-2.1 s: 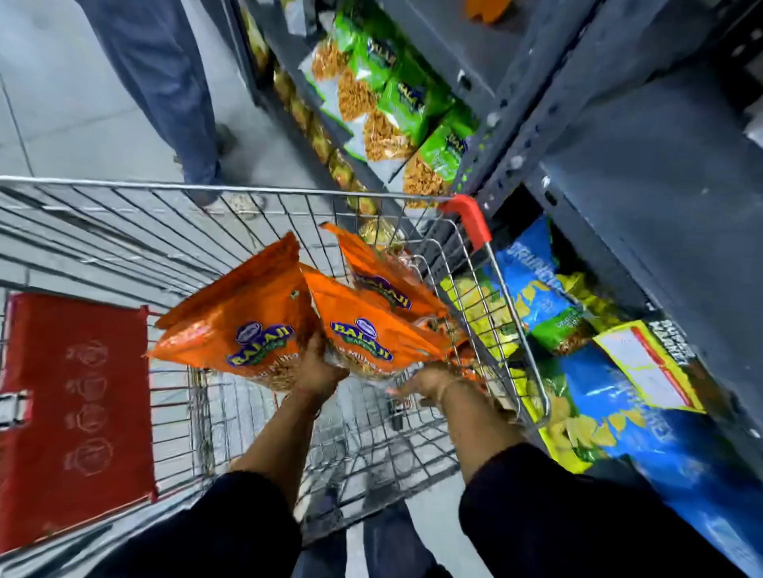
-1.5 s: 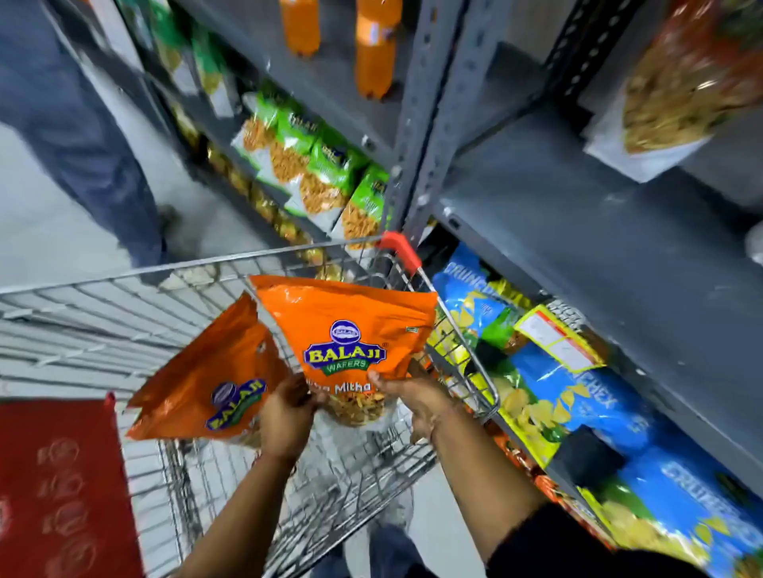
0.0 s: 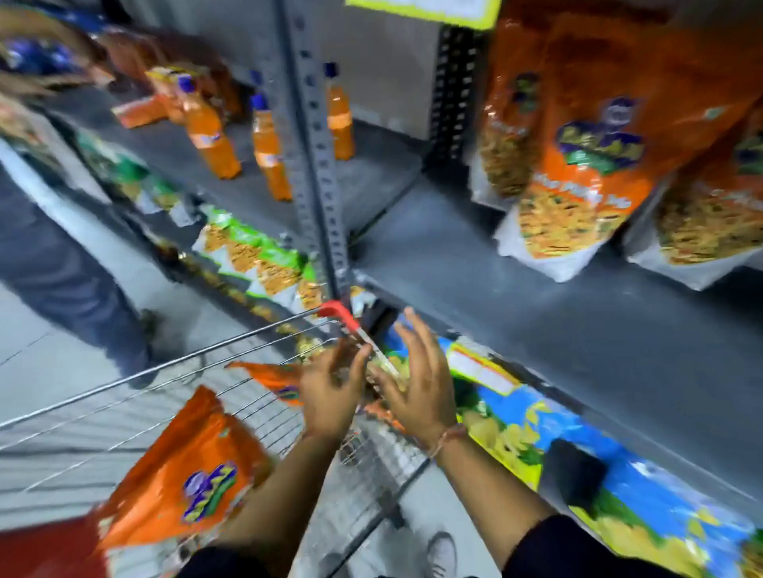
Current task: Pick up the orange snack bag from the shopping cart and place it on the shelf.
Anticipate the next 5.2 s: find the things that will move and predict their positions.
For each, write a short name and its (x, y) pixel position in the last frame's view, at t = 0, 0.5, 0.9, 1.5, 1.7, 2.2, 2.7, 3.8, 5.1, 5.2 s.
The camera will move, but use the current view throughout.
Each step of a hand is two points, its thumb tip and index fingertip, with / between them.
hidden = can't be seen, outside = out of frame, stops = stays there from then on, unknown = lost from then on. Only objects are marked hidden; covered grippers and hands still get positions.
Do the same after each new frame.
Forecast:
orange Balaji snack bag: (197, 486) (197, 486) (194, 496) (427, 317) outside outside outside stops
orange Balaji snack bag: (178, 452) (178, 452) (178, 452) (178, 452) (178, 452) (178, 452) (178, 452) (178, 450) outside outside
left hand: (370, 350)/(364, 338) (225, 548)/(194, 541) (223, 542)/(214, 528) (381, 375)/(351, 343) (608, 328)/(588, 295) (676, 297)/(641, 261) (448, 410)/(445, 401) (195, 509)/(182, 489) (567, 393)/(545, 366) (448, 428)/(437, 421)
right hand: (370, 361)/(392, 322) (249, 497)/(263, 434) (241, 504)/(252, 464) (425, 372)/(449, 344) (662, 331)/(700, 315) (728, 294)/(757, 286) (463, 402)/(484, 371) (214, 490)/(237, 445) (669, 468)/(716, 465) (504, 461)/(528, 433)

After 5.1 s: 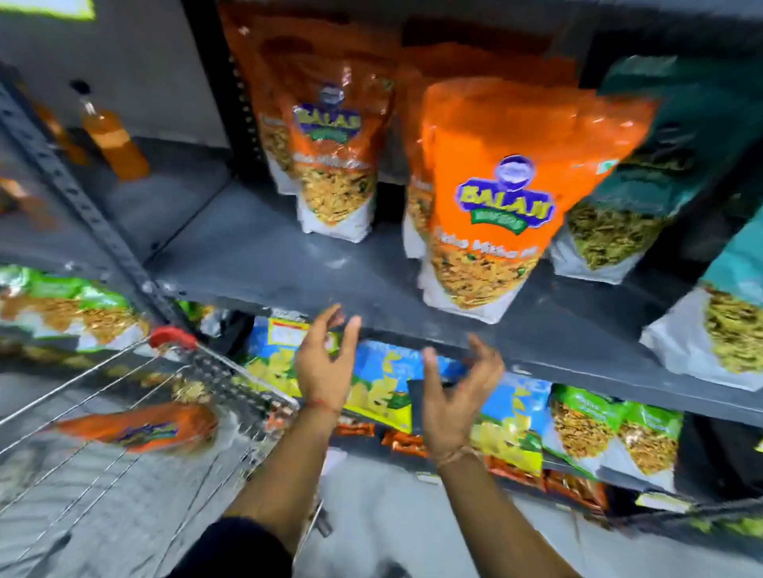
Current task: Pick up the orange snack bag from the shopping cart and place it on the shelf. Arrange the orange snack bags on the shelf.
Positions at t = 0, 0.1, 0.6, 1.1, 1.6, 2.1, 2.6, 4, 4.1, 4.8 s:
orange Balaji snack bag: (149, 429) (149, 429) (152, 432) (122, 409) (461, 270) (630, 245) (632, 268) stops
left hand: (356, 319)/(343, 305) (268, 384)/(267, 384) (140, 473)/(108, 456) (127, 448)/(105, 424) (425, 355)/(387, 297) (569, 311)/(545, 280) (361, 275)/(359, 291) (285, 223)/(258, 209) (289, 224)/(256, 210) (463, 290)/(442, 248)
right hand: (428, 346)/(463, 334) (314, 390)/(339, 364) (200, 439)/(209, 418) (161, 437)/(172, 406) (482, 329)/(479, 319) (594, 333)/(644, 314) (396, 314)/(425, 287) (313, 255)/(336, 228) (316, 265)/(334, 235) (505, 291)/(524, 273)

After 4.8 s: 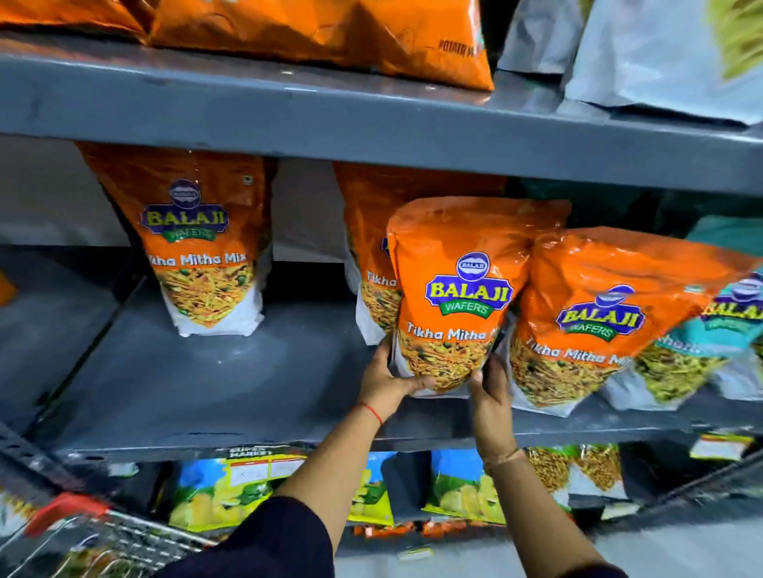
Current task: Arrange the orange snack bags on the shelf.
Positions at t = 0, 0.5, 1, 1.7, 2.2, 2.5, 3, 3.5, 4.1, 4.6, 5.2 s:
orange Balaji snack bag: (372, 250) (372, 250) (372, 250) (414, 257) (399, 259) (407, 192) stops
orange Balaji snack bag: (463, 298) (243, 306) (135, 308) (126, 310) (126, 310) (126, 310) (126, 310) (126, 310) (126, 310) (126, 310) (143, 303)
orange Balaji snack bag: (596, 319) (596, 319) (596, 319) (596, 319) (596, 319) (596, 319) (571, 318) (450, 319) (400, 318) (405, 321) (405, 321)
left hand: (436, 379)/(402, 334) (232, 403)/(219, 363) (143, 405)/(132, 370) (391, 326)/(365, 285) (372, 331)/(338, 300) (392, 380)/(356, 353) (538, 404)/(489, 341) (428, 397)/(396, 357) (378, 397)/(350, 357) (73, 423)/(65, 417) (119, 421)/(95, 380)
right hand: (474, 370)/(484, 347) (285, 390)/(294, 368) (198, 394)/(222, 362) (415, 332)/(424, 303) (403, 342)/(424, 317) (421, 408)/(440, 382) (566, 400)/(591, 355) (460, 402)/(468, 369) (409, 400)/(420, 364) (261, 452)/(283, 398) (176, 389)/(212, 333)

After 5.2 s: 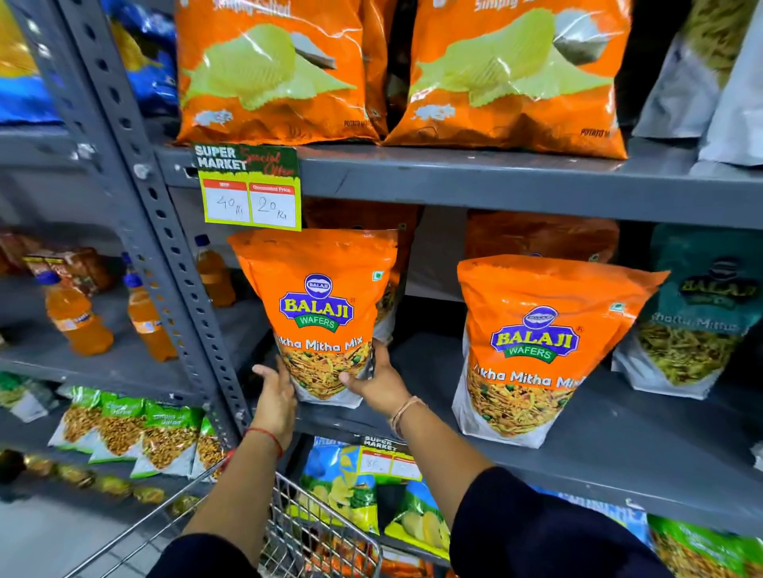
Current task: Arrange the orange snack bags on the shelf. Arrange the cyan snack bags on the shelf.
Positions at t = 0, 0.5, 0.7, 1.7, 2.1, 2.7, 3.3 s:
orange Balaji snack bag: (318, 312) (307, 332) (307, 332) (307, 332) (307, 332) hidden hidden
left hand: (296, 394)/(286, 361) (305, 387)/(290, 386) (481, 461)/(441, 446) (761, 453)/(717, 401) (725, 444)/(686, 397) outside outside
right hand: (339, 375)/(364, 339) (397, 444)/(414, 398) (522, 526)/(524, 492) outside outside outside outside

